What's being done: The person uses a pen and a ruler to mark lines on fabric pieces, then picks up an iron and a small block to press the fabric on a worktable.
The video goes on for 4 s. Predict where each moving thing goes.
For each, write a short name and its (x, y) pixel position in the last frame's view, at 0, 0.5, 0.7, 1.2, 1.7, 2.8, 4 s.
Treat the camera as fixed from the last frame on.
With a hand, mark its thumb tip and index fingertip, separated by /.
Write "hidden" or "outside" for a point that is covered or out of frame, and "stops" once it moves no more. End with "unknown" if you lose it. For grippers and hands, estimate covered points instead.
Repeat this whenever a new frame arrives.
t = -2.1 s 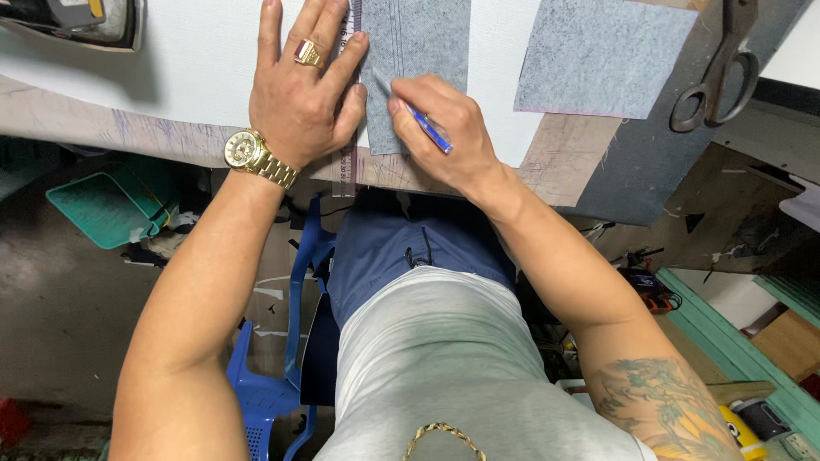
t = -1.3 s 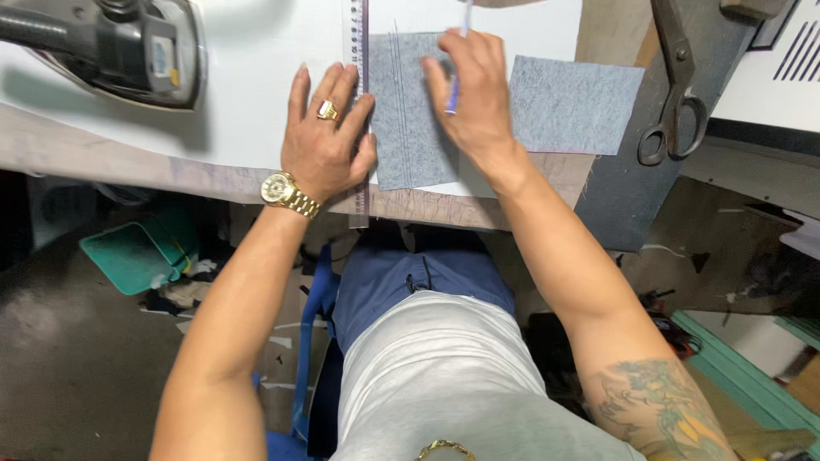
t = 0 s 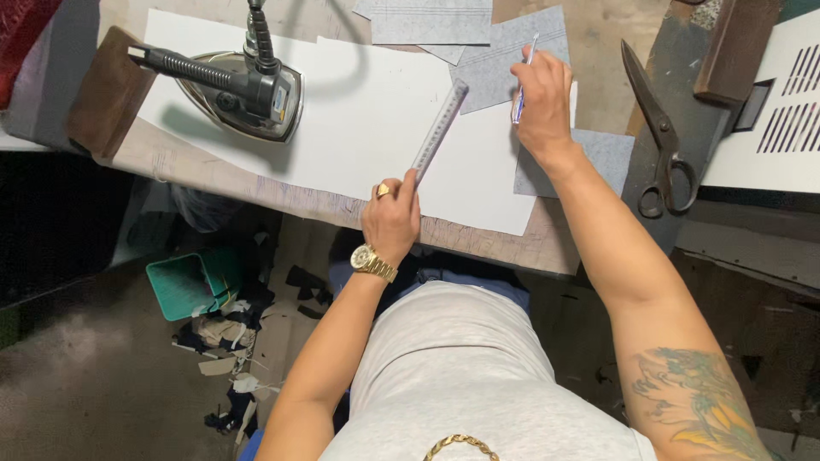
blue ballpoint pen: (525, 79) (317, 71) (191, 51) (191, 24) (201, 5) outside (438, 156)
clear plastic ruler: (437, 136) (437, 141) (437, 141) (437, 141) (437, 141) (437, 141) (395, 166)
grey fabric piece: (510, 59) (523, 79) stops
grey fabric piece: (583, 164) (583, 164) (583, 164) (583, 164) (583, 164) (583, 164) (423, 151)
steam iron: (237, 92) (237, 92) (209, 65) (206, 44) (211, 29) outside hidden
brown wooden block: (110, 93) (110, 93) (119, 70) (115, 73) (108, 66) (99, 62) hidden
left hand: (414, 194)/(412, 172) (169, 131)/(165, 116) (115, 91)/(97, 69) (109, 88)/(101, 72) (108, 88)/(104, 74) (148, 121)/(152, 118) (407, 239)/(405, 241)
right hand: (533, 91)/(517, 73) (288, 69)/(279, 57) (166, 77)/(185, 51) (151, 47)/(188, 40) (164, 35)/(194, 22) outside (414, 170)/(423, 158)

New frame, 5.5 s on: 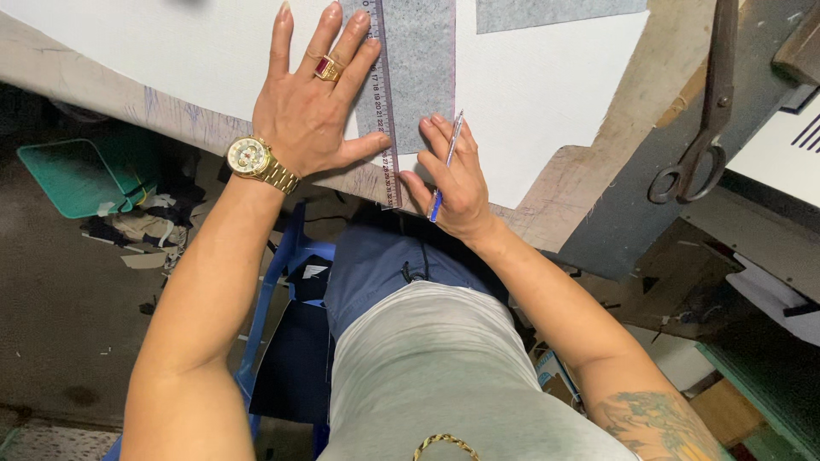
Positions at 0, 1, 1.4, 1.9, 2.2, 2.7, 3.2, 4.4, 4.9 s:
blue ballpoint pen: (446, 168) (531, 55) (537, 49) (532, 40) (419, 234) (430, 249) (485, 430) (464, 166) (451, 154)
clear plastic ruler: (379, 90) (384, 90) (385, 90) (383, 88) (388, 118) (394, 163) (394, 163) (394, 163) (384, 86)
right hand: (408, 170)/(421, 160) (515, 47)/(511, 44) (517, 44)/(518, 33) (514, 31)/(512, 22) (418, 241)/(403, 235) (416, 281)/(415, 273) outside (427, 182)/(438, 172) (402, 174)/(427, 160)

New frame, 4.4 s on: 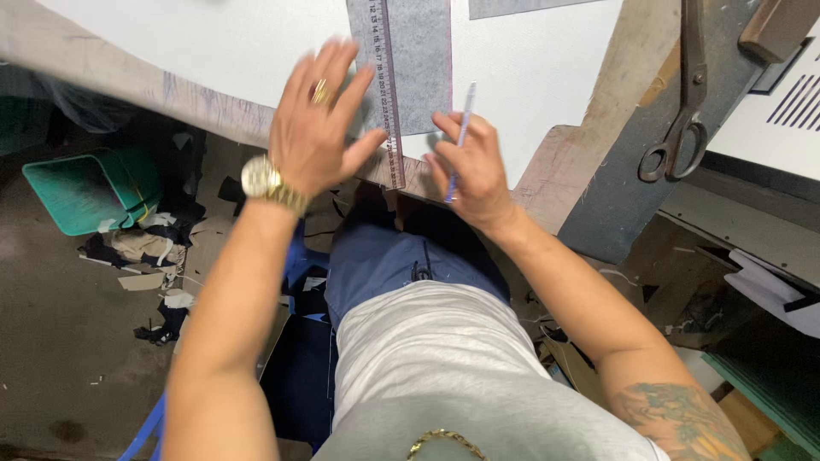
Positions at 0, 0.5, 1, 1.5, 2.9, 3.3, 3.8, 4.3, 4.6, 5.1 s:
blue ballpoint pen: (460, 141) (446, 135) (447, 133) (447, 134) (447, 134) (447, 133) (448, 133) (446, 134) (444, 135) outside
clear plastic ruler: (384, 77) (386, 71) (388, 72) (387, 72) (388, 71) (387, 72) (387, 73) (387, 73) (387, 72) (380, 52)
grey fabric piece: (407, 58) (412, 53) (414, 55) (413, 54) (413, 52) (413, 53) (413, 53) (412, 53) (411, 52) (406, 28)
left hand: (386, 131)/(368, 69) (395, 107)/(385, 19) (394, 104)/(382, 19) (396, 103)/(382, 17) (396, 101)/(381, 16) (396, 101)/(382, 15) (396, 101)/(382, 14) (395, 102)/(381, 14) (396, 116)/(380, 12) (401, 119)/(382, 14)
right hand: (426, 157)/(435, 148) (401, 156)/(424, 142) (399, 159)/(426, 144) (399, 158)/(425, 144) (399, 157)/(424, 141) (398, 157)/(423, 140) (399, 157)/(424, 139) (398, 157)/(422, 140) (398, 156)/(421, 140) outside

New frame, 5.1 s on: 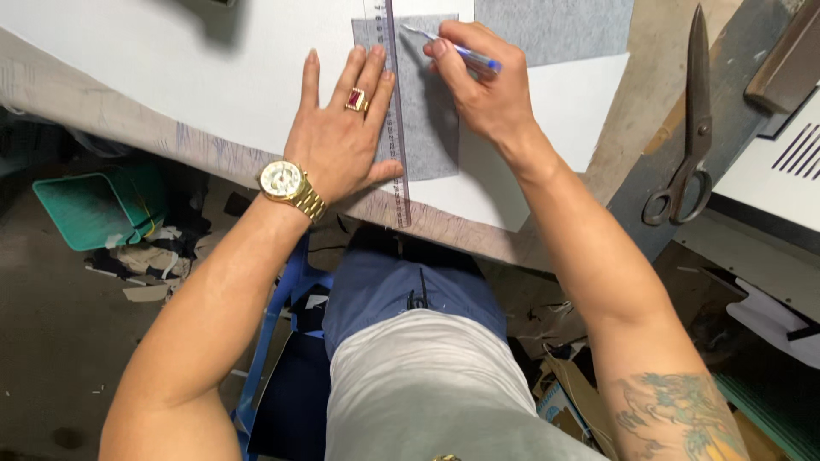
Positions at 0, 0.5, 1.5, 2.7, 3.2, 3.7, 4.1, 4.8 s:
blue ballpoint pen: (451, 46) (440, 212) (440, 185) stops
clear plastic ruler: (391, 109) (392, 109) (394, 116) (392, 128) stops
right hand: (437, 47)/(432, 46) (428, 203)/(425, 199) (420, 202)/(424, 190) (409, 200)/(420, 191) stops

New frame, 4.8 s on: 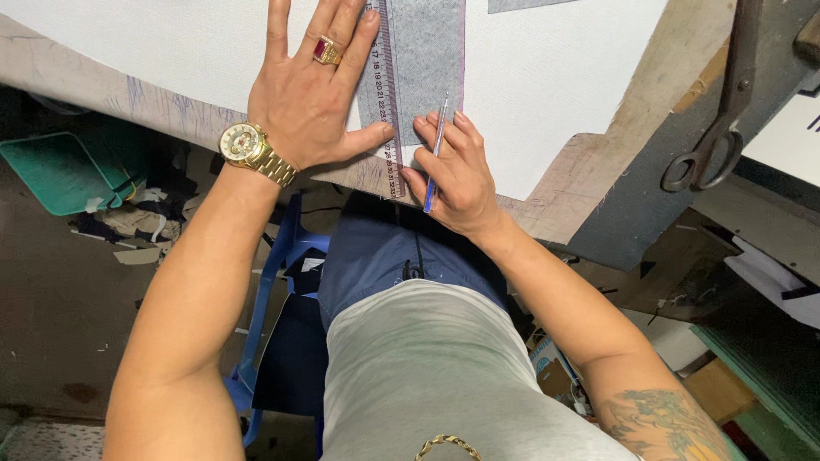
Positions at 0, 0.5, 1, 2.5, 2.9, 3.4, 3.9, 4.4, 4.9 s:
blue ballpoint pen: (437, 154) (437, 155) (437, 153) (437, 154) (471, 53) (441, 190) (440, 179) (439, 168) (434, 169)
right hand: (404, 168)/(416, 160) (405, 168)/(417, 160) (405, 168)/(416, 161) (405, 169)/(417, 161) (442, 43)/(431, 40) (421, 180)/(419, 177) unknown

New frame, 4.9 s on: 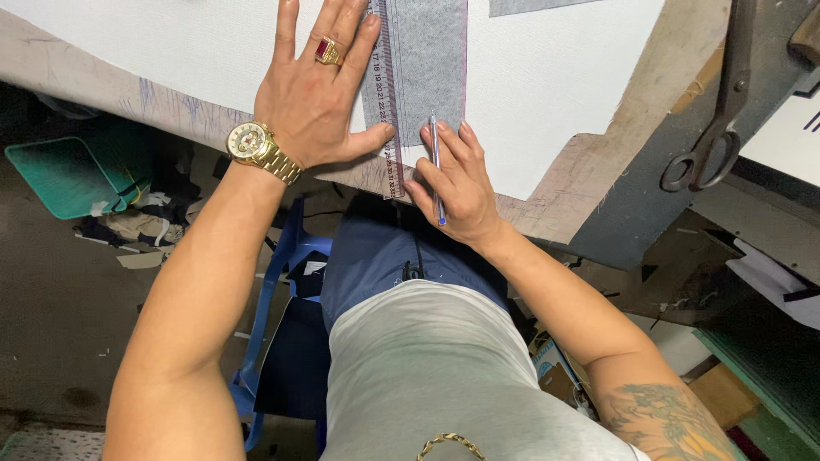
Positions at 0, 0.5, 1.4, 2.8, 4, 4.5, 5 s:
blue ballpoint pen: (437, 170) (436, 169) (437, 170) (407, 142) stops
clear plastic ruler: (386, 85) (385, 86) (385, 88) (387, 141) stops
left hand: (393, 124)/(377, 16) (392, 124)/(376, 16) (392, 124)/(375, 17) (385, 301)/(381, 317) (405, 350)/(409, 376) (399, 352)/(403, 378) (305, 279)/(310, 284)
right hand: (407, 180)/(419, 167) (406, 180)/(418, 166) (406, 179)/(418, 166) (411, 266)/(426, 274) (325, 280)/(338, 271) (320, 266)/(337, 273) (379, 200)/(320, 240)

